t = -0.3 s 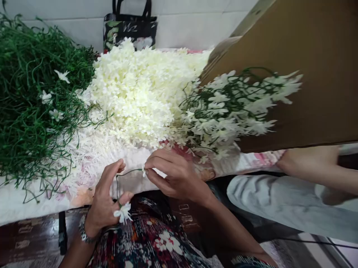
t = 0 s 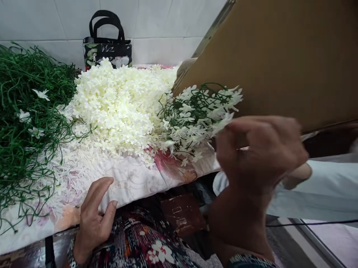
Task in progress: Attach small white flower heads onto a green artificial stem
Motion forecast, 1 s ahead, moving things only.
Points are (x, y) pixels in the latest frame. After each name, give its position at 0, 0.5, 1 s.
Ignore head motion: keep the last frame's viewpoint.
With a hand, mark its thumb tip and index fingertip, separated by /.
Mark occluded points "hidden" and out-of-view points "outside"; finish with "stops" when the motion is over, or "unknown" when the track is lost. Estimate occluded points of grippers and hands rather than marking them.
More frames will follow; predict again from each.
green artificial stem with white flower heads: (223, 124) (232, 119) hidden
left hand: (110, 201)/(111, 182) (102, 196)/(105, 184) (78, 199)/(83, 191)
right hand: (221, 135)/(221, 132) (238, 127)/(232, 123) (147, 173)/(146, 172)

